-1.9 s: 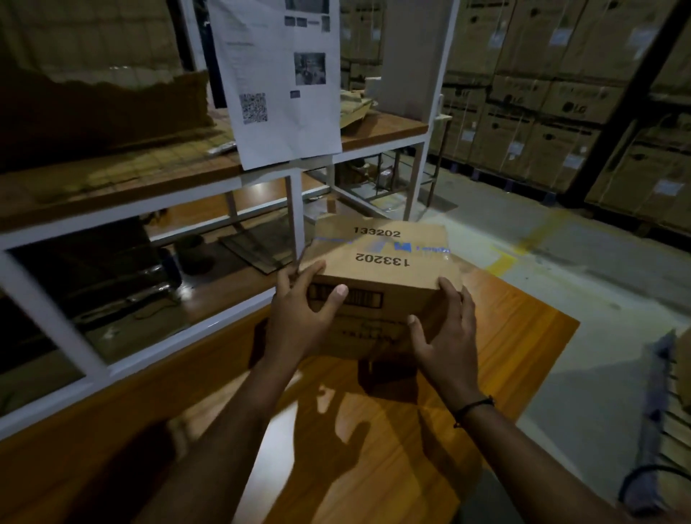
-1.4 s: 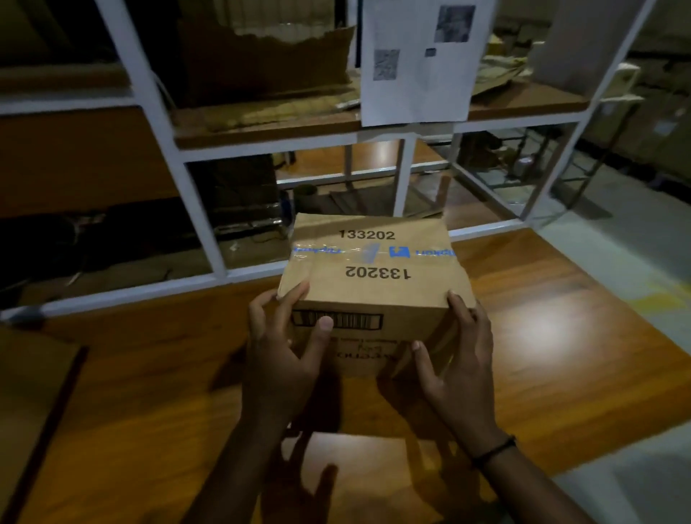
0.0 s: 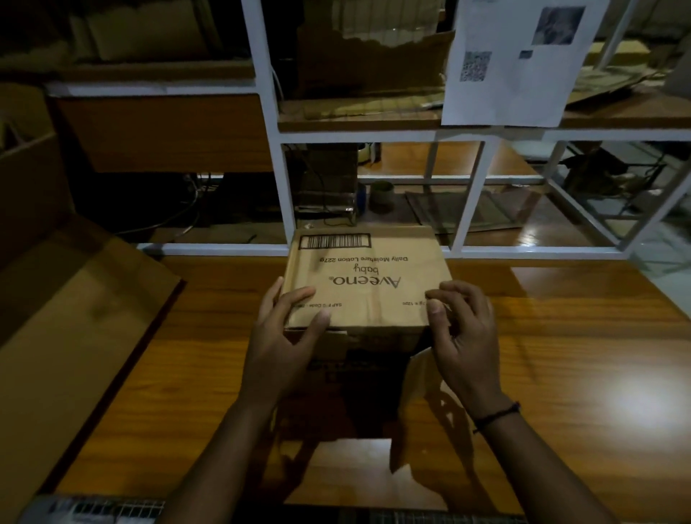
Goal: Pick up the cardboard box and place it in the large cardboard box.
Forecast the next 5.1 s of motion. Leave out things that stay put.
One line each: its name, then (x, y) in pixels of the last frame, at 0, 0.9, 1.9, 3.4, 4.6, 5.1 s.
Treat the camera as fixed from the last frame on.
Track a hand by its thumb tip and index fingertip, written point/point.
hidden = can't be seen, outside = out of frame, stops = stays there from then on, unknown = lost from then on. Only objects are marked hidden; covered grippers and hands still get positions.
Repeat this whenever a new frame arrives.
small Aveeno baby cardboard box: (367, 305) (351, 311) (353, 309) (349, 296) (358, 292) (356, 293)
left hand: (327, 313)/(312, 287) (295, 290)/(260, 257) (318, 289)/(312, 266) (332, 268)/(316, 262) (303, 274)/(288, 248) (268, 273)/(260, 279)
right hand: (437, 304)/(430, 294) (414, 290)/(432, 274) (478, 262)/(480, 246) (426, 240)/(421, 273) (366, 349)/(362, 300) (368, 347)/(363, 297)

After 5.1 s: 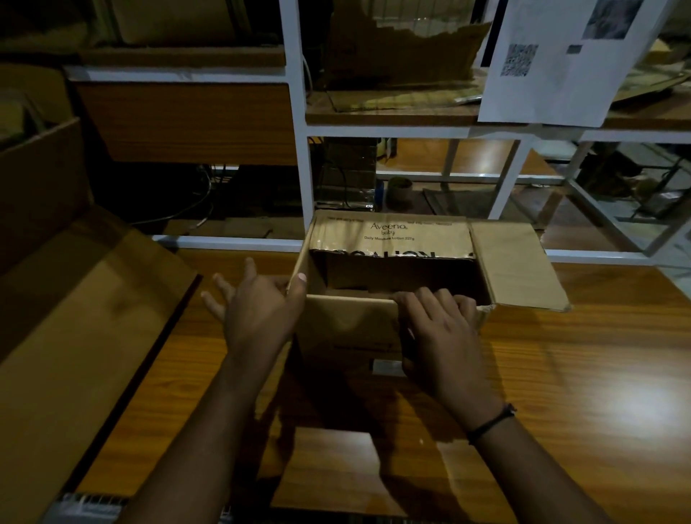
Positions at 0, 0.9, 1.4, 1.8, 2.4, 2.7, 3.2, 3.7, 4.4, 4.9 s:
small Aveeno baby cardboard box: (391, 296) (395, 308) (395, 302) (393, 311) (391, 308) (391, 308) (391, 310) (391, 310) (394, 309) (394, 304)
left hand: (300, 273)/(289, 278) (368, 259)/(372, 201) (345, 236)/(350, 215) (342, 229)/(346, 218) (339, 225)/(343, 218) (339, 222)/(342, 216) (337, 223)/(342, 216) (336, 225)/(341, 218) (335, 224)/(341, 218) (334, 218)/(344, 215)
right hand: (401, 353)/(400, 301) (399, 373)/(396, 327) (403, 319)/(395, 314) (394, 222)/(389, 210) (402, 230)/(398, 223) (404, 229)/(401, 222) (413, 226)/(412, 226) (420, 223)/(414, 223) (435, 225)/(425, 214) (474, 264)/(462, 238)

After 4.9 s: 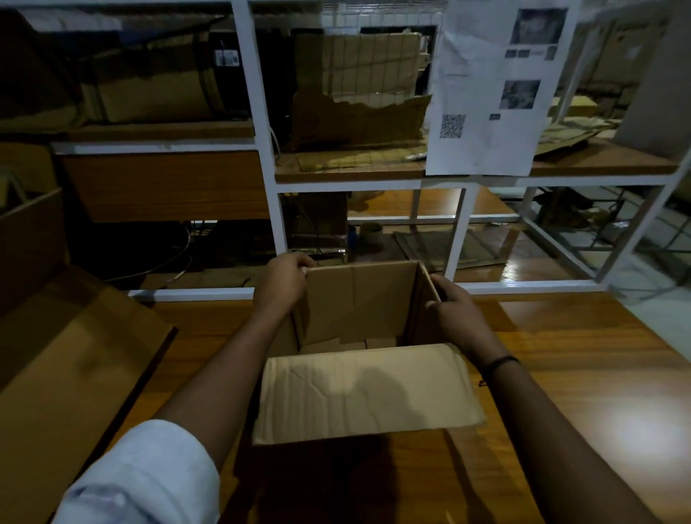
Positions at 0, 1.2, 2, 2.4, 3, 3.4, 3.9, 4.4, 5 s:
small Aveeno baby cardboard box: (363, 344) (356, 328) (358, 316) (356, 316) (356, 319) (348, 329) (316, 297) (173, 196) outside
left hand: (303, 266)/(313, 262) (270, 311)/(284, 301) (302, 324)/(288, 303) (305, 357)/(289, 318) (330, 382)/(309, 322) (332, 372)/(306, 296) (295, 342)/(267, 264) (139, 252)/(76, 127) outside
right hand: (430, 301)/(418, 278) (423, 323)/(448, 294) (422, 282)/(468, 246) (413, 295)/(418, 283) (385, 361)/(400, 311) (371, 352)/(377, 298) (336, 319)/(340, 256) (210, 235)/(210, 147) outside

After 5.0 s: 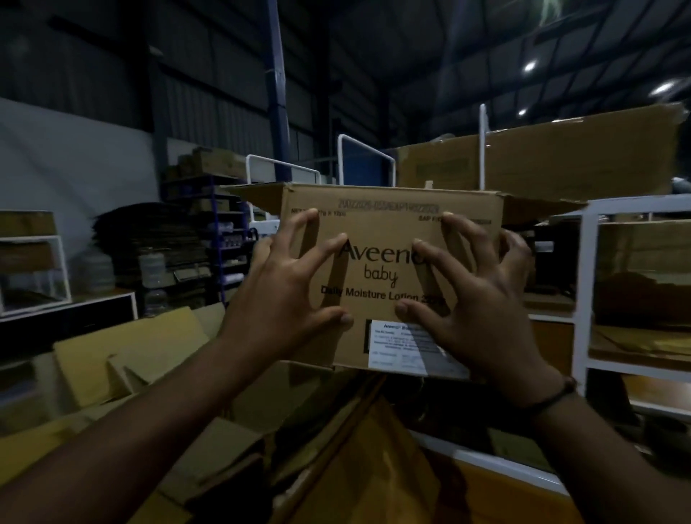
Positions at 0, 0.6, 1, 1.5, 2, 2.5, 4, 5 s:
small Aveeno baby cardboard box: (389, 279) (272, 292) (221, 305) (205, 341) (197, 340) (209, 348) (202, 365) (206, 374)
left hand: (349, 314)/(340, 227) (243, 320)/(235, 255) (196, 333)/(196, 273) (183, 363)/(187, 306) (168, 390)/(154, 325) (170, 390)/(163, 334) (171, 353)/(187, 336) (164, 380)/(175, 381)
right hand: (403, 308)/(421, 246) (291, 313)/(300, 266) (233, 322)/(241, 276) (222, 375)/(229, 320) (206, 399)/(232, 333) (215, 407)/(253, 356) (212, 390)/(248, 347) (213, 409)/(249, 407)

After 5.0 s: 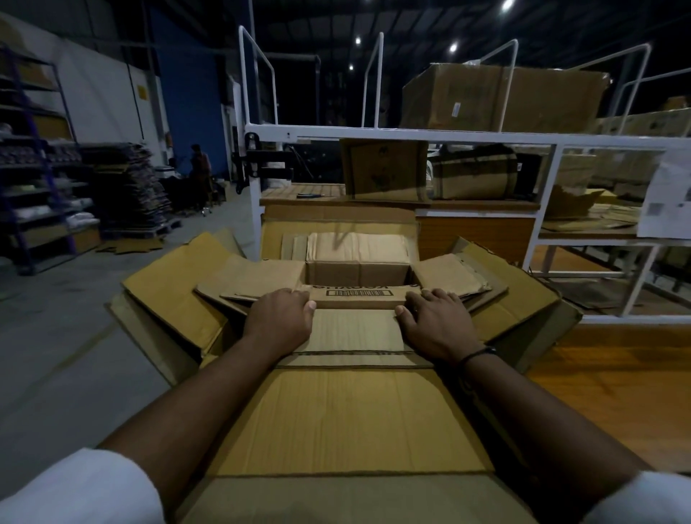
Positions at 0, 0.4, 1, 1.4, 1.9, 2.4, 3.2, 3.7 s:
left hand: (311, 298)/(305, 301) (311, 297)/(296, 311) (307, 299)/(296, 282) (291, 282)/(292, 296) (321, 295)/(299, 292) (334, 311)/(294, 285) (343, 306)/(333, 318) (345, 304)/(304, 292)
right hand: (398, 306)/(407, 302) (399, 306)/(405, 311) (352, 296)/(372, 283) (350, 291)/(373, 257) (365, 313)/(389, 319) (372, 316)/(406, 298) (350, 313)/(357, 316) (373, 309)/(399, 301)

